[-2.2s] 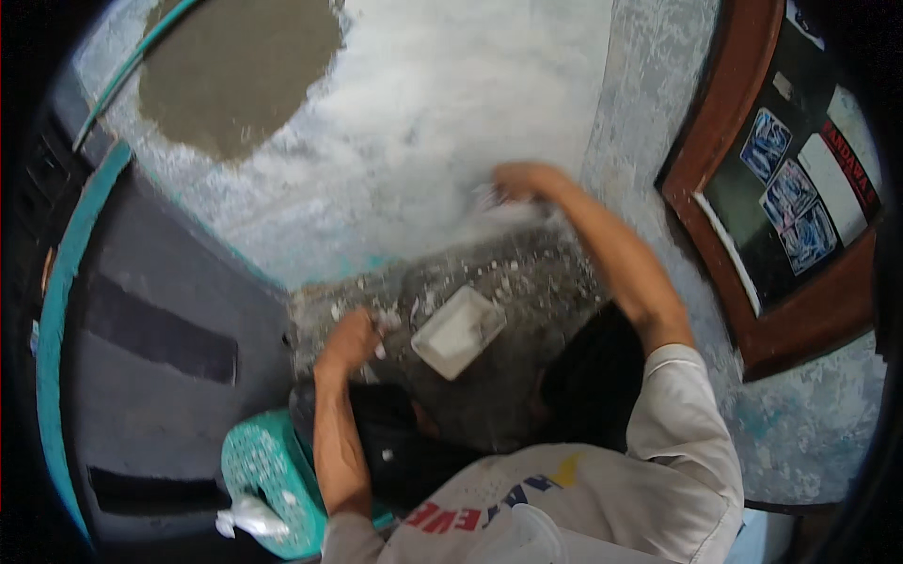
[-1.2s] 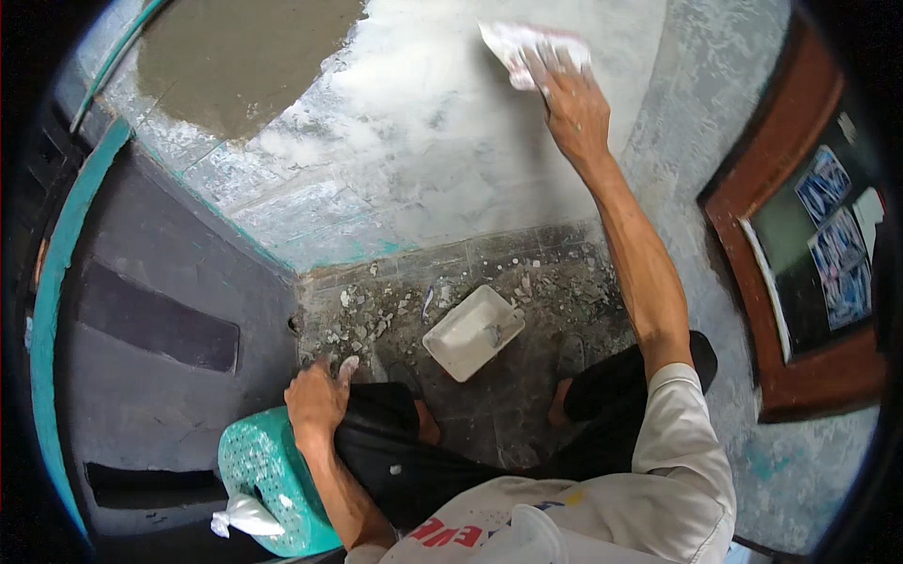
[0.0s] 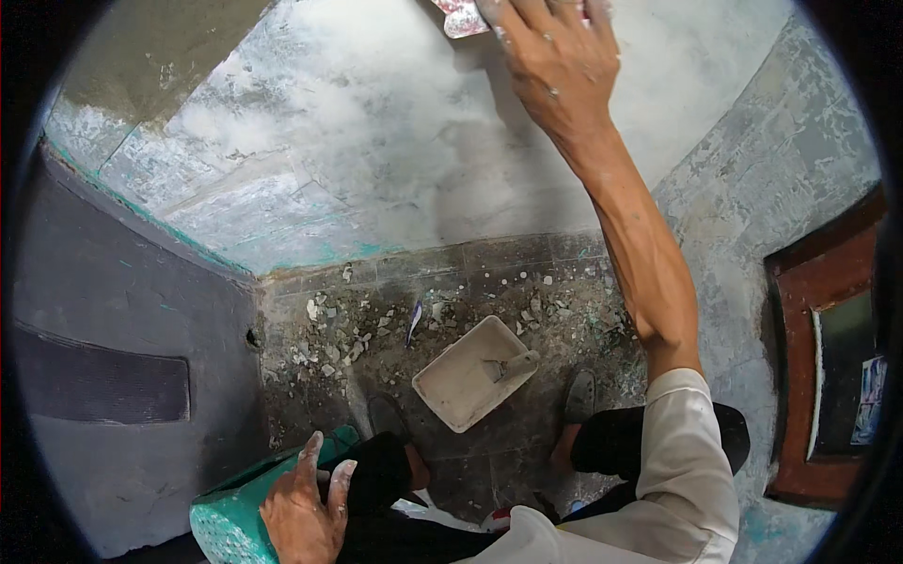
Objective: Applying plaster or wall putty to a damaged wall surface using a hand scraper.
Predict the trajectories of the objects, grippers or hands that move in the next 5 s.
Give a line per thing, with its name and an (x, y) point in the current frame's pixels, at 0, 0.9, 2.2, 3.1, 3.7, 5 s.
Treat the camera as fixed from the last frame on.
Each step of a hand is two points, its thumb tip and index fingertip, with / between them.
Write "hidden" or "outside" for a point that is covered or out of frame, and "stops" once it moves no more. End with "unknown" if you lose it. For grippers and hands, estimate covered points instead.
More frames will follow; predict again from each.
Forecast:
wide flat plaster scraper with red print: (473, 14) (614, 58) (364, 304) (619, 146) (679, 166) (497, 226)
left hand: (349, 470)/(314, 441) (346, 468)/(312, 441) (347, 466)/(341, 455) (335, 451)/(310, 434) (329, 448)/(308, 430) (325, 458)/(300, 438)
right hand: (519, 30)/outside (604, 114)/(598, 70) (389, 318)/(389, 310) (599, 165)/(608, 159) (664, 187)/(674, 179) (492, 245)/(488, 242)

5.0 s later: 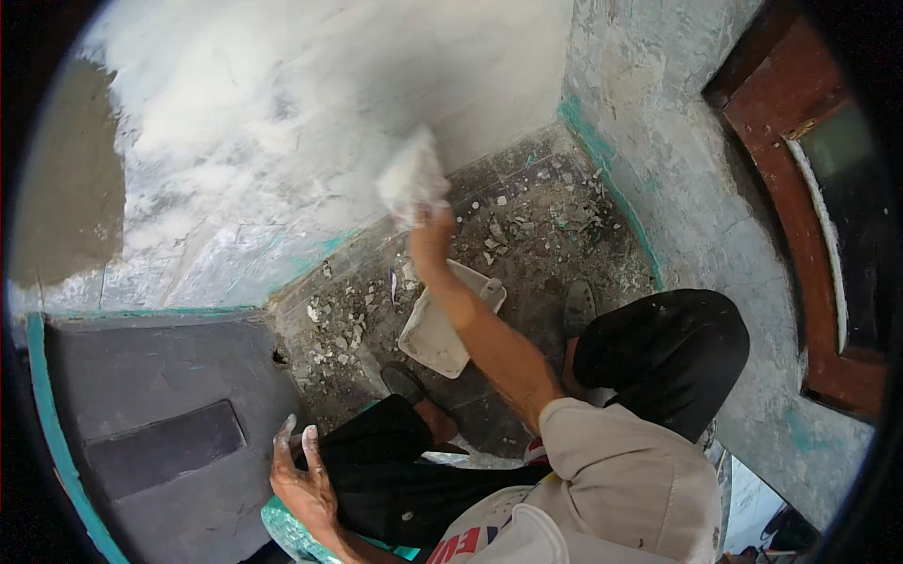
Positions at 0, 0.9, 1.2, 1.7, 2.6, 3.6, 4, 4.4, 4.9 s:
wide flat plaster scraper with red print: (413, 178) (251, 356) (227, 445) (221, 397) (160, 416) (192, 446) stops
metal putty knife: (490, 292) (490, 292) hidden hidden (486, 291) (481, 302) (475, 317) (471, 320) (458, 343)
white rectangular plastic putty tray: (443, 324) (443, 324) (443, 324) (443, 324) (443, 324) (443, 324) (443, 324) (449, 325) (442, 343)
left hand: (307, 435)/(291, 424) (317, 450)/(311, 446) (317, 513)/(280, 476) (306, 499)/(266, 443) (159, 426)/(154, 406) (158, 453)/(147, 428) (157, 447)/(148, 423) (159, 444)/(152, 423) (161, 450)/(155, 434)
right hand: (414, 198)/(414, 195) (270, 364)/(263, 353) (277, 447)/(263, 432) (286, 372)/(275, 350) (497, 277)/(495, 266) (487, 296)/(478, 286) (479, 316)/(468, 301) (474, 321)/(466, 306) (461, 344)/(454, 328)

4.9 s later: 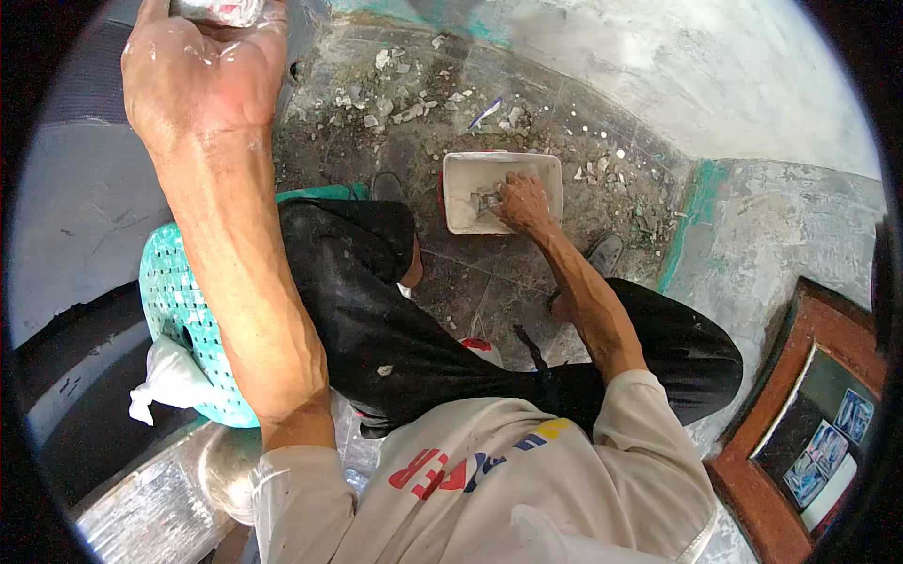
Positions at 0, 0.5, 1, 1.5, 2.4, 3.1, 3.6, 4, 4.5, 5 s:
wide flat plaster scraper with red print: (220, 10) (234, 16) (237, 13) outside (562, 151) (595, 216) (589, 194) (589, 209) (600, 226) (596, 217)
metal putty knife: (490, 203) (464, 207) (479, 200) (590, 165) (703, 159) (709, 194) (708, 227) (698, 209) (715, 170) (661, 209)
white rectangular plastic putty tray: (501, 193) (473, 198) stops
right hand: (495, 207)/(500, 190) (466, 213)/(478, 198) (493, 202)/(498, 182) (631, 191)/(613, 166) (732, 220)/(751, 189) (760, 269)/(796, 238) (743, 285)/(771, 256) (742, 266)/(770, 233) (762, 245)/(788, 218) (707, 249)/(699, 218)

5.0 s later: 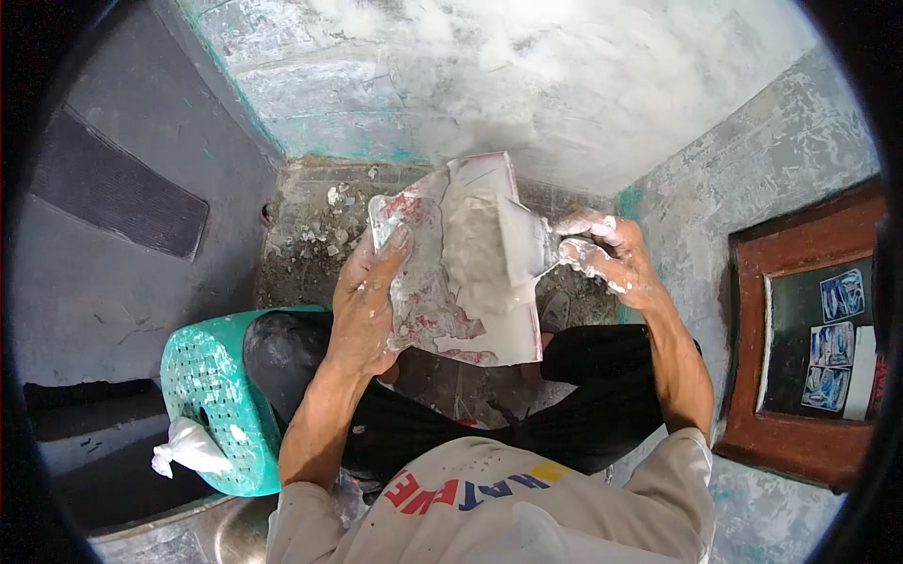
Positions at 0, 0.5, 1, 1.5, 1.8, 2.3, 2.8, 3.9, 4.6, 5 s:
wide flat plaster scraper with red print: (457, 262) (453, 250) (411, 196) (395, 164) (393, 153) (390, 123) (387, 91) (391, 176) (391, 136) (392, 96)
metal putty knife: (543, 245) (527, 219) (632, 172) (668, 209) (667, 223) (663, 219) (664, 218) (655, 226) (648, 222) (656, 218)
left hand: (401, 241)/(416, 212) (394, 233)/(414, 205) (381, 208)/(383, 199) (385, 171)/(383, 169) (383, 155)/(382, 158) (368, 118)/(371, 118) (364, 74)/(365, 76) (383, 182)/(383, 183) (374, 137)/(377, 137) (368, 98)/(374, 99)
right hand: (570, 253)/(557, 235) (554, 245)/(552, 218) (653, 212)/(656, 184) (684, 250)/(688, 229) (689, 260)/(697, 242) (684, 254)/(688, 241) (692, 263)/(695, 240) (678, 258)/(680, 244) (673, 260)/(675, 240) (683, 264)/(687, 241)

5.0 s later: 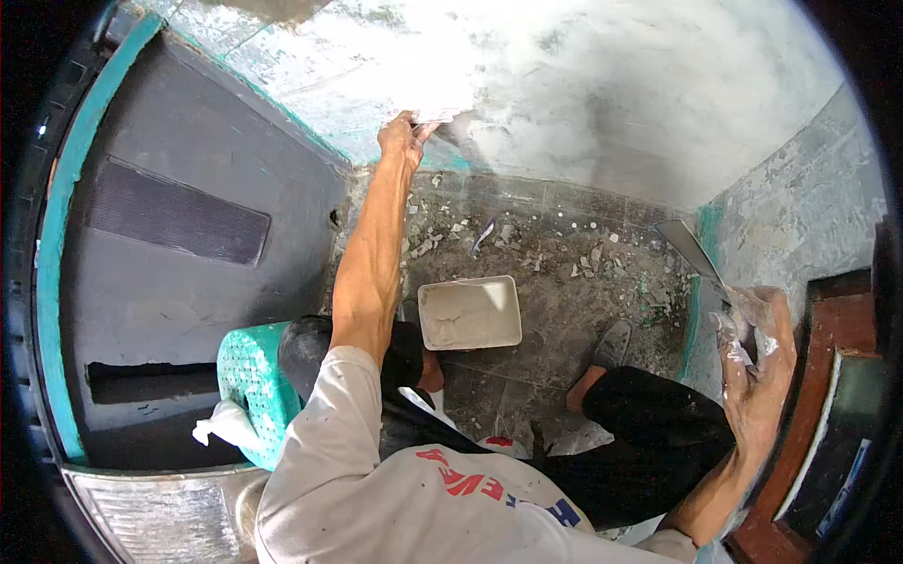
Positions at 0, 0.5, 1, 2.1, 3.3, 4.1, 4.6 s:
wide flat plaster scraper with red print: (435, 106) (405, 74) (356, 70) (352, 68) (440, 30) (458, 180) (455, 138)
metal putty knife: (704, 264) (704, 261) (687, 272) (693, 274) (696, 276) (681, 284) (674, 282)
left hand: (409, 111)/(417, 110) (381, 89)/(384, 83) (374, 83)/(341, 71) (370, 86)/(340, 66) (450, 60)/(426, 30) (447, 184)/(448, 187) (433, 132)/(439, 131)
right hand: (729, 331)/(740, 299) (735, 324)/(746, 291) (716, 319)/(720, 292) (721, 323)/(727, 298) (724, 335)/(726, 298) (704, 324)/(711, 306) (700, 320)/(707, 297)

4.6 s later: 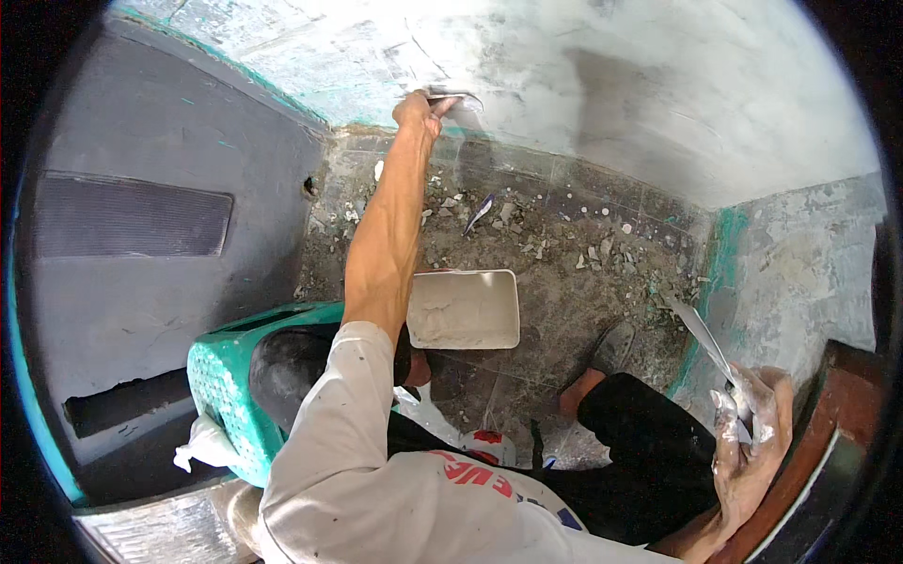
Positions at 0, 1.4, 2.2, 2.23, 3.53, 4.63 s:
wide flat plaster scraper with red print: (449, 99) (450, 122) outside (368, 4) (470, 131) (462, 147)
metal putty knife: (711, 350) (695, 339) (705, 360) (701, 356) (689, 350) (689, 344)
left hand: (423, 91)/(430, 89) (432, 120)/(440, 116) (342, 23)/(357, 14) (333, 35)/(348, 24) (454, 124)/(459, 123) (452, 147)/(456, 146)
right hand: (729, 410)/(740, 373) (713, 392)/(723, 359) (725, 426)/(742, 393) (723, 427)/(741, 391) (714, 400)/(721, 365) (714, 392)/(717, 353)

